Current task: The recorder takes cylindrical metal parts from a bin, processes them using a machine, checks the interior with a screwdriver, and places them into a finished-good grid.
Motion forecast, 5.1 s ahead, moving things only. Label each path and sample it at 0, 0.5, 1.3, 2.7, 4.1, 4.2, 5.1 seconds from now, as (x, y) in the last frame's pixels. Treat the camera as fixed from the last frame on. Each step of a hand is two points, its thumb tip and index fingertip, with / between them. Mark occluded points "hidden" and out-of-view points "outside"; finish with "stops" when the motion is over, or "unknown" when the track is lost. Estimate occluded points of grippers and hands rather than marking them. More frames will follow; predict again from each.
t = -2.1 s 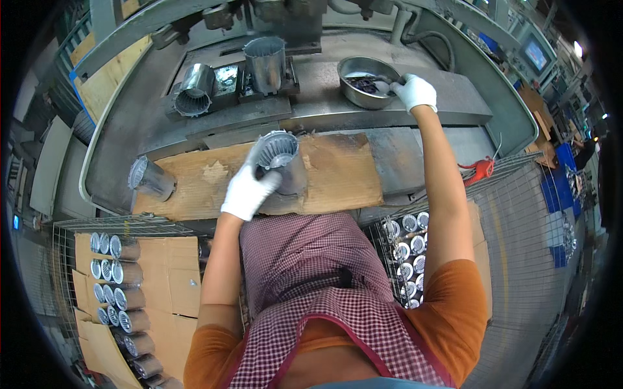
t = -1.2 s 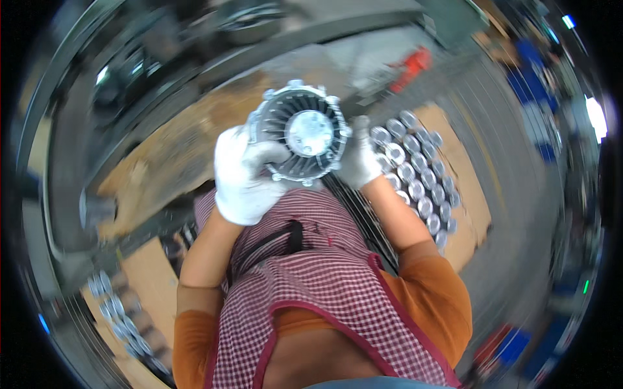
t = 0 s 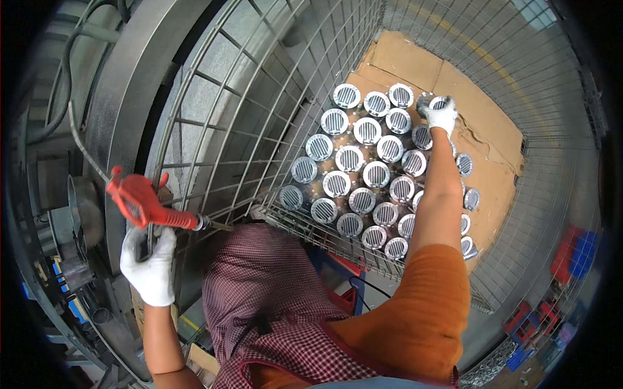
finned metal cylinder: (434, 105) (409, 114) (409, 114) (409, 114) (409, 114) (409, 114) hidden
taped cardboard sheet: hidden hidden hidden outside hidden hidden (338, 343)
left hand: (164, 232)/(148, 225) (162, 236)/(145, 227) (178, 255)/(153, 222) outside (247, 359)/(235, 338) (242, 342)/(233, 321) (232, 317)/(227, 304)
right hand: (424, 108)/(450, 96) (418, 117)/(423, 111) (197, 246)/(182, 241) (182, 137)/(186, 114) (512, 302)/(521, 263) (500, 264)/(501, 231) (378, 245)/(382, 248)

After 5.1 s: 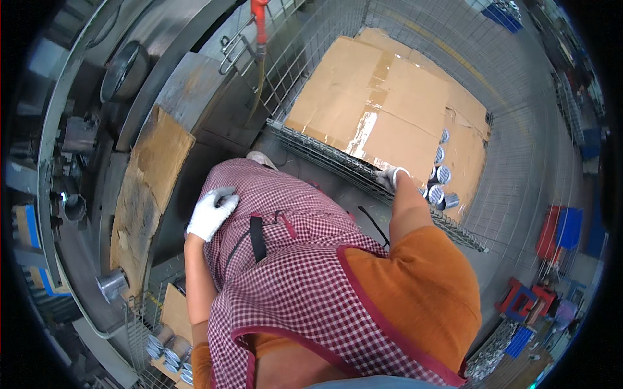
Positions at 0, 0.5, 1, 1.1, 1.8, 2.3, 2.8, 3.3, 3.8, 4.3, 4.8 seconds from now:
taped cardboard sheet: (372, 112) (375, 101) (241, 187) stops
left hand: (235, 201)/(230, 191) (213, 204)/(210, 197) (196, 215)/(192, 210) (197, 213)/(193, 209) (143, 208)/(143, 207) (128, 206)/(129, 209) (129, 206)/(130, 208) (122, 211)/(106, 217) (125, 209)/(111, 213) (126, 208)/(118, 210) (131, 206)/(129, 207)
right hand: (373, 174)/(377, 177) (392, 155)/(398, 157) (420, 165)/(431, 176) (412, 171)/(420, 182) (327, 98)/(331, 94) (217, 38)/(228, 28) outside (236, 11)/(248, 7) (235, 13)/(246, 9) (233, 14)/(245, 9) (171, 40)/(174, 31)

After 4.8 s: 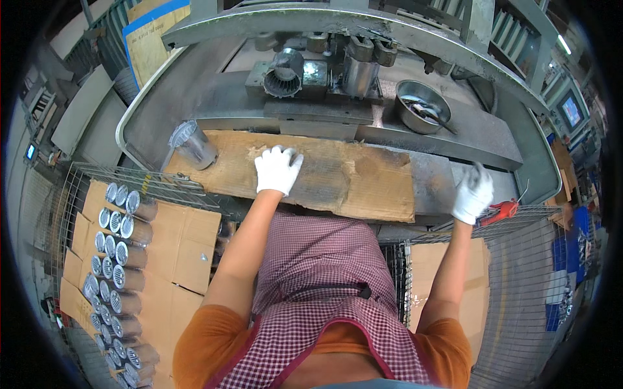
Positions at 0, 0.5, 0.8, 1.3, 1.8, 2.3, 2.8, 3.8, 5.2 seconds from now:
finned metal cylinder: (359, 73) (358, 73) (341, 129) (334, 158) (334, 158) (334, 158) (334, 158) (344, 152) (369, 177)
finned metal cylinder: (284, 76) (284, 76) (284, 72) (295, 72) (326, 72) stops
finned metal cylinder: (193, 145) (193, 145) (193, 145) (193, 145) (193, 145) (196, 147) (245, 74) (270, 78) (270, 78)
red air blow gun: (502, 211) (502, 211) (502, 211) (502, 211) (502, 211) (502, 211) (502, 211) (508, 201) (397, 213)
left hand: (301, 158)/(291, 152) (298, 153)/(290, 147) (307, 88)/(288, 86) (301, 85)/(294, 82) (291, 70)/(283, 69) (207, 125)/(196, 136) (247, 72)/(244, 74) (358, 171)/(343, 140) (371, 198)/(372, 183)
right hand: (471, 167)/(476, 166) (357, 66)/(365, 63) (331, 126)/(337, 124) (332, 116)/(348, 108) (325, 92)/(342, 93) (336, 92)/(350, 95) (483, 183)/(488, 182) (497, 193)/(500, 190) (384, 224)/(397, 223)

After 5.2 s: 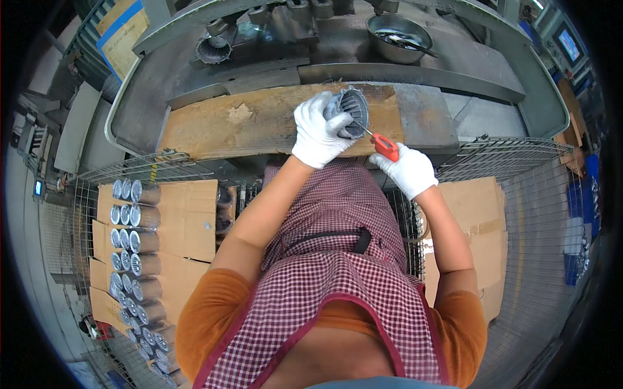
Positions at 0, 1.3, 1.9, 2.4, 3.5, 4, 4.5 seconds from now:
finned metal cylinder: (347, 113) (296, 108) (296, 108) (296, 108) (297, 104) (359, 141) (447, 218)
red air blow gun: (386, 148) (509, 141) stops
left hand: (355, 135)/(348, 117) (245, 105)/(225, 92) (251, 108)/(243, 108) (251, 108)/(244, 107) (306, 122)/(288, 101) (367, 177)/(359, 148) (330, 113)/(312, 90)
right hand: (372, 161)/(389, 159) (472, 111)/(476, 113) (475, 108)/(477, 114) (414, 47)/(420, 44) (416, 43)/(425, 40) (436, 138)/(426, 125) (461, 216)/(451, 215)

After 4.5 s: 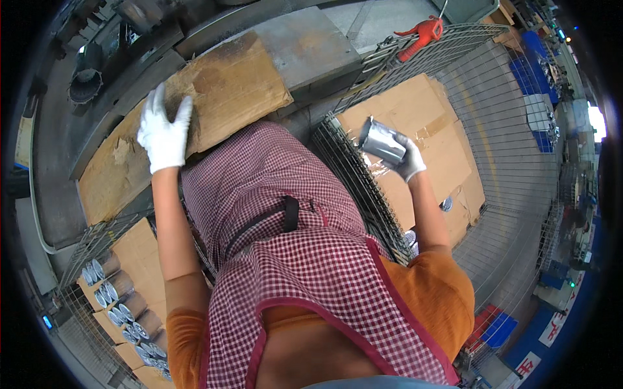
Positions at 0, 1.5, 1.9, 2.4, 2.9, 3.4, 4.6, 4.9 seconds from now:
finned metal cylinder: (383, 141) (351, 121) stops
finned metal cylinder: (132, 308) (132, 308) (132, 308) (133, 309) (139, 296) (138, 277) (63, 186) (87, 179)
finned metal cylinder: (146, 328) (146, 328) (146, 328) (149, 329) (155, 324) (152, 296) (69, 216) (77, 211)
left hand: (191, 101)/(165, 88) (122, 251)/(115, 255) (134, 307)/(132, 319) (134, 308)/(135, 317) (151, 300)/(151, 304) (139, 294)/(131, 290) (54, 217)/(53, 209) (79, 193)/(78, 184)
right hand: (398, 133)/(387, 133) (384, 7)/(391, 4) (389, 3)/(395, 2) outside (384, 0)/(394, 0) (383, 3)/(391, 2) (369, 10)/(379, 12) (371, 13)/(378, 13)

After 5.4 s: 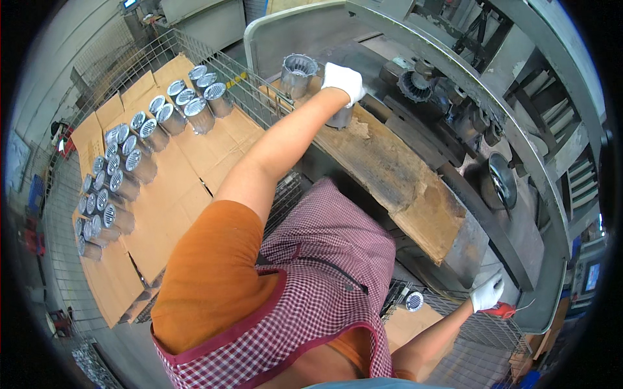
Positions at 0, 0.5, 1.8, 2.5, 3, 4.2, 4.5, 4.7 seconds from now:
left hand: (365, 88)/(352, 87) (391, 154)/(389, 130) (388, 140)/(386, 125) (374, 138)/(367, 127) (376, 129)/(376, 111) (377, 147)/(372, 137) (380, 141)/(380, 124) (377, 146)/(373, 138)

